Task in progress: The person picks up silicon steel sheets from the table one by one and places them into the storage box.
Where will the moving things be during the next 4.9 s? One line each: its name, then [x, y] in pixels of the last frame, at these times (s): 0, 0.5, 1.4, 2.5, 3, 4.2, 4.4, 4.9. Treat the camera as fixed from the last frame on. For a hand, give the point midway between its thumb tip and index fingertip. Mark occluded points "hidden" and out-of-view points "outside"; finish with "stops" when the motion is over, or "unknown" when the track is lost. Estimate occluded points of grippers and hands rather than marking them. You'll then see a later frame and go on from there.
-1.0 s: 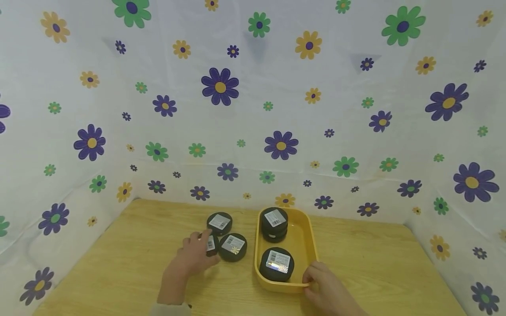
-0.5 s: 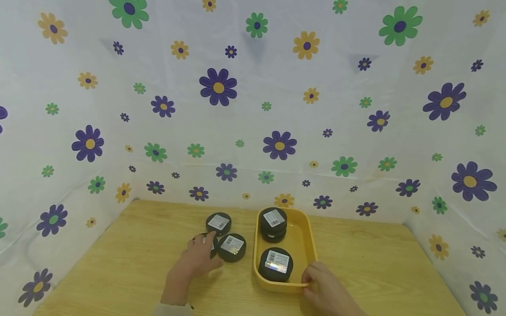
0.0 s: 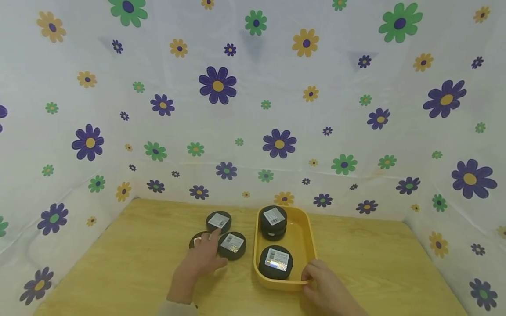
black round disc with label: [202, 243] [206, 243] [206, 242] [205, 244] [205, 241] [214, 232] [217, 232] [218, 230]
left hand: [217, 239] [206, 237] [204, 236] [204, 236] [203, 233] [213, 224] stops

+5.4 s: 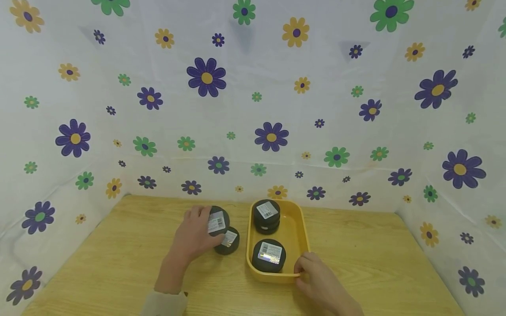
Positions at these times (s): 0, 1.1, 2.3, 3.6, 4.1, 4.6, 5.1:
black round disc with label: [216, 222] [249, 222] [289, 226] [289, 237] stops
left hand: [212, 217] [244, 217] [281, 221] [282, 232] stops

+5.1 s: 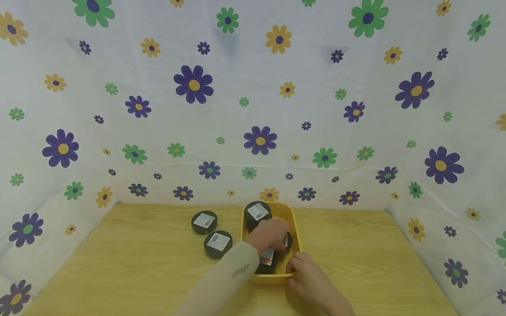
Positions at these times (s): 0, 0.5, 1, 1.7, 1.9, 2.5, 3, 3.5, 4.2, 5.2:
left hand: [275, 237] [277, 226] [254, 215] [223, 227] [220, 230] [211, 229] [208, 230] [205, 227] [204, 229] [213, 231]

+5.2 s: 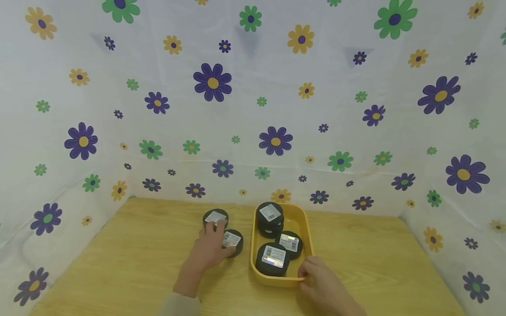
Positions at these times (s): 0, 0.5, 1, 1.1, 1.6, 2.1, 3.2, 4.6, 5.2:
black round disc with label: [230, 242] [230, 242] [231, 242] [231, 242] [231, 242] [231, 242] [229, 241] [247, 222] [270, 228]
left hand: [224, 229] [227, 232] [228, 233] [228, 233] [228, 234] [229, 234] [228, 233] [244, 216] [266, 220]

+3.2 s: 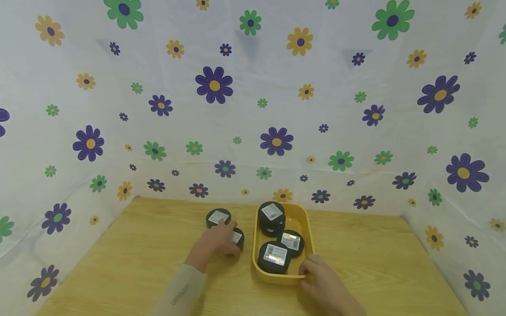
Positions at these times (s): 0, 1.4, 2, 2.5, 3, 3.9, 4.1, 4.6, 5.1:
black round disc with label: [232, 240] [249, 221] [271, 227] [288, 230] [294, 231] [293, 240] stops
left hand: [231, 232] [246, 215] [268, 219] [283, 224] [288, 224] [288, 233] stops

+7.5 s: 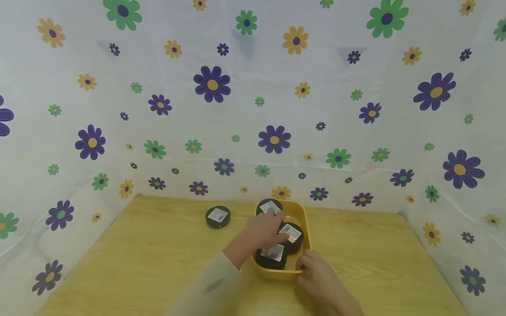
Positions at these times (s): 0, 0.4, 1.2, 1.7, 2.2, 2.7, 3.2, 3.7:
left hand: [276, 220] [256, 211] [225, 217] [219, 217] [217, 217] [207, 212] [202, 203] [213, 206]

